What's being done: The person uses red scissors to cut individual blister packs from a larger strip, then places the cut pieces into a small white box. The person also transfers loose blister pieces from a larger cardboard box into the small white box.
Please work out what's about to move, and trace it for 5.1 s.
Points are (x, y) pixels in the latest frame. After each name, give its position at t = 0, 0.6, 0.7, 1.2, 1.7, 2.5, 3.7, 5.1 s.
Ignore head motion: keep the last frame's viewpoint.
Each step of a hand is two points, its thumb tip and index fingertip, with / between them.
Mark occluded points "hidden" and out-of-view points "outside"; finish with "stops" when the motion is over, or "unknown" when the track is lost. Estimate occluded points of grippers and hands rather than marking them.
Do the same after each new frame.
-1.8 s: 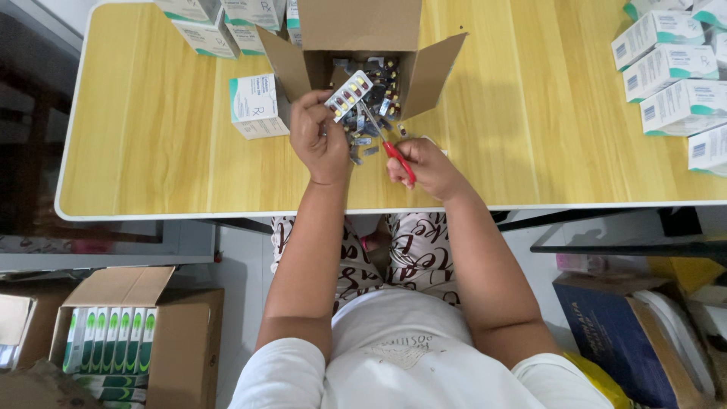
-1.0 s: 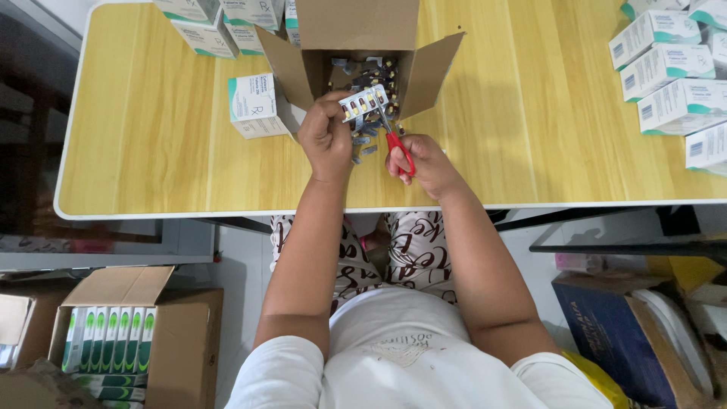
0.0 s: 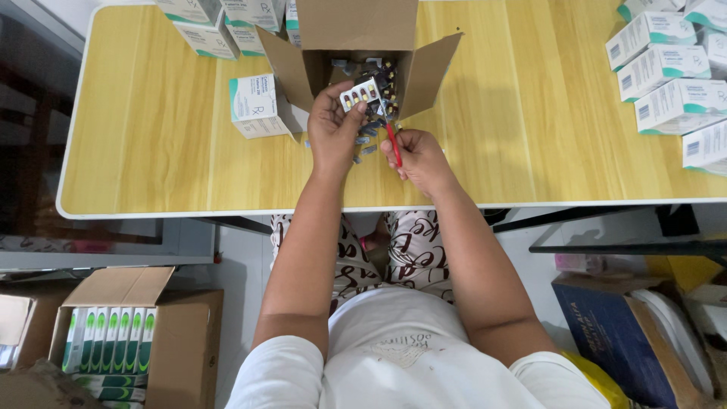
blister strip of capsules: (360, 95) (359, 95) (363, 97) (362, 98) (363, 96) (345, 91) (362, 96) (364, 100)
left hand: (363, 104)/(352, 85) (363, 105)/(351, 86) (366, 106)/(357, 88) (366, 105)/(356, 87) (366, 104)/(357, 87) (353, 99)/(340, 79) (346, 97)/(357, 105) (355, 99)/(364, 108)
right hand: (381, 141)/(395, 158) (381, 146)/(391, 162) (383, 145)/(391, 161) (387, 142)/(391, 160) (381, 143)/(389, 157) (381, 150)/(390, 167) (376, 147)/(392, 162) (373, 153)/(386, 166)

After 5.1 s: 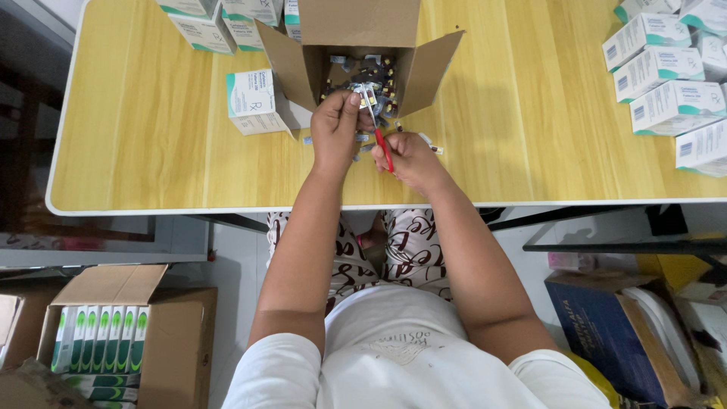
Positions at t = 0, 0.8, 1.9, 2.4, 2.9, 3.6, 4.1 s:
red-handled scissors: (378, 134) (416, 131) (477, 120) (457, 115) (460, 129) (448, 159) (451, 158)
brown cardboard box: (359, 53) (359, 53) (359, 53) (359, 53) (359, 53) (359, 53) (341, 52)
pile of cut blister pieces: (370, 95) (370, 95) (370, 95) (354, 100) (353, 95) (345, 105) (347, 100)
left hand: (355, 96)/(365, 105) (329, 94)/(326, 85) (337, 158)/(302, 128) (388, 175)/(340, 128) (384, 145)/(354, 108) (429, 163)/(441, 149) (390, 165)/(340, 120)
right hand: (373, 151)/(386, 164) (402, 147)/(401, 153) (458, 123)/(457, 111) (436, 119)/(451, 141) (455, 151)/(489, 141) (455, 173)/(464, 161) (378, 132)/(454, 38)

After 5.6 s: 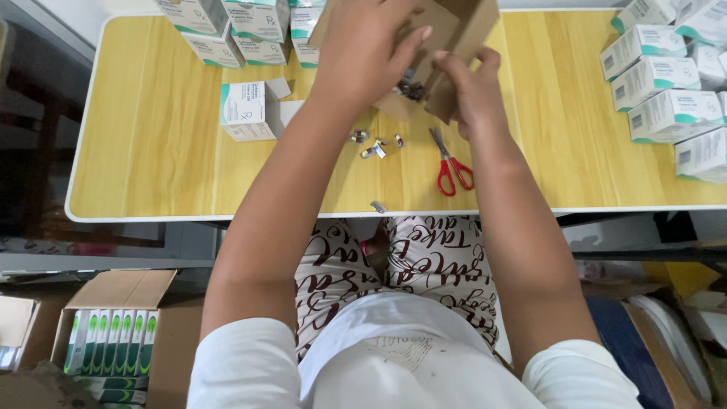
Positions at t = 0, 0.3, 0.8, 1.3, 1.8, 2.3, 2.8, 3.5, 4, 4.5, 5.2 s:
brown cardboard box: (420, 48) (449, 52) (449, 51) (460, 44) (483, 43) (474, 26) (472, 18) (482, 35) (446, 30) stops
small white medicine box: (250, 110) (250, 110) (250, 110) (250, 110) (250, 110) (250, 110) (250, 110) (273, 101) (332, 83) (345, 92) (356, 98)
pile of cut blister pieces: (409, 86) (426, 61) (426, 61) (429, 60) (452, 70) (445, 54) stops
left hand: (424, 35)/(415, 10) (397, 188)/(342, 112) (412, 148)/(412, 131) (406, 137)/(402, 132) (414, 132)/(400, 130) (444, 10)/(427, 25) outside/(483, 13) (282, 133)/(288, 77) (328, 120)/(306, 71) (359, 119)/(321, 80) (361, 122)/(321, 72)
right hand: (444, 56)/(470, 49) (472, 76)/(481, 72) (495, 99)/(539, 74) (446, 115)/(457, 107) (444, 115)/(434, 105) (430, 96)/(440, 85) (433, 94)/(439, 87) (443, 91)/(442, 72) (389, 145)/(371, 135) (365, 105)/(372, 93) (407, 52)/(405, 42)

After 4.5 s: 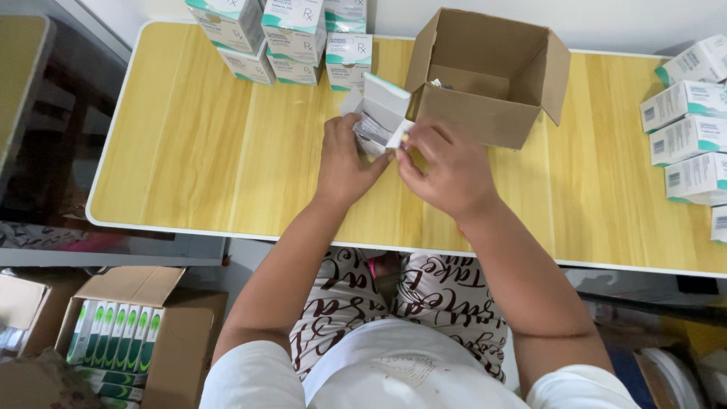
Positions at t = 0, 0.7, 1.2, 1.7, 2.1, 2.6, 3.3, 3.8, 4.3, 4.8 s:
pile of cut blister pieces: (438, 84) (438, 84) (456, 59) (461, 32) (373, 113) (364, 125) hidden hidden (377, 135) (376, 141)
left hand: (390, 157)/(356, 115) (391, 160)/(359, 110) (400, 168)/(371, 111) (397, 168)/(355, 97) (400, 155)/(349, 93) (392, 156)/(337, 97) (376, 146)/(380, 117) (382, 150)/(339, 97) (384, 155)/(363, 114) (376, 157)/(352, 108)
right hand: (403, 153)/(413, 143) (445, 95)/(443, 83) (445, 69)/(447, 62) (446, 13)/(448, 15) (366, 104)/(365, 104) (366, 133)/(362, 118) (405, 140)/(393, 139) (392, 152)/(386, 125) (392, 155)/(388, 102) (388, 162)/(393, 106)

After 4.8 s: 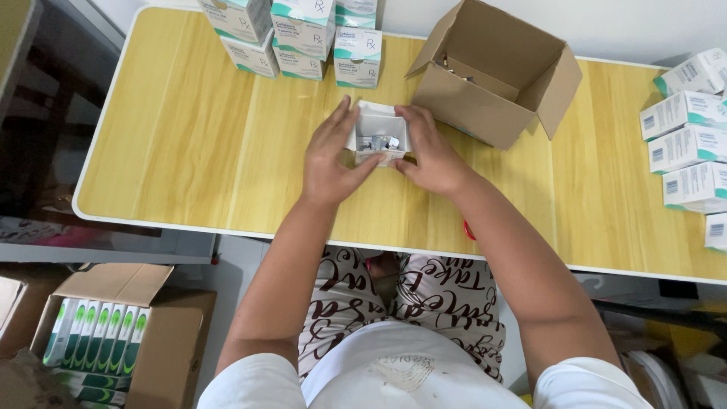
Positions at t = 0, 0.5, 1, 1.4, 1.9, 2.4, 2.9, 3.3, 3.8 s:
brown cardboard box: (495, 74) (495, 74) (495, 74) (495, 74) (502, 77) (502, 96) (492, 97) stops
small white medicine box: (381, 136) (384, 147) (380, 144) (360, 127) (365, 125) (369, 124) (366, 125) (369, 125) (374, 136)
pile of cut blister pieces: (381, 143) (384, 152) (377, 144) (358, 129) (363, 129) (363, 124) (363, 127) (366, 130) (373, 139)
left hand: (381, 159)/(358, 109) (385, 181)/(372, 123) (382, 159)/(370, 123) (368, 144)/(342, 109) (373, 145)/(346, 109) (365, 139)/(346, 106) (371, 144)/(344, 108) (374, 148)/(352, 111) (382, 161)/(349, 109)
right hand: (391, 164)/(398, 108) (392, 174)/(399, 117) (398, 164)/(403, 100) (472, 123)/(473, 126) (551, 49)/(509, 74) (466, 96)/(466, 68) (464, 116)/(464, 108) (467, 79)/(470, 71) (372, 112)/(371, 96)

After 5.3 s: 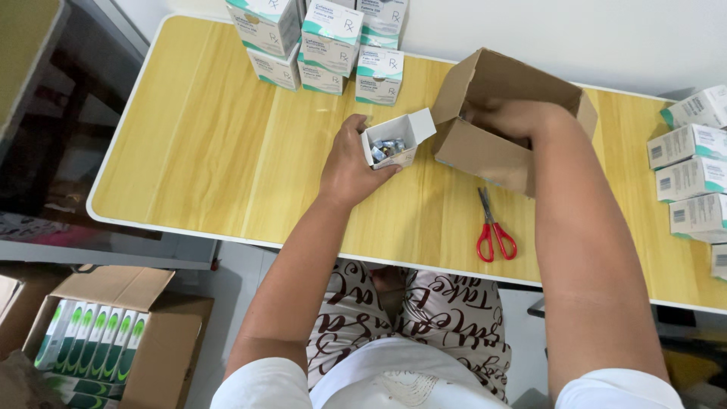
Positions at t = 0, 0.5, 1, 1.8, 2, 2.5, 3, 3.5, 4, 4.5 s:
right hand: (468, 115)/(472, 103) (472, 138)/(469, 131) (488, 132)/(479, 128) (392, 138)/(387, 133) (399, 140)/(394, 135) (479, 134)/(477, 129) (464, 137)/(454, 134) (468, 137)/(458, 131) (483, 81)/(496, 73) (397, 132)/(399, 114)

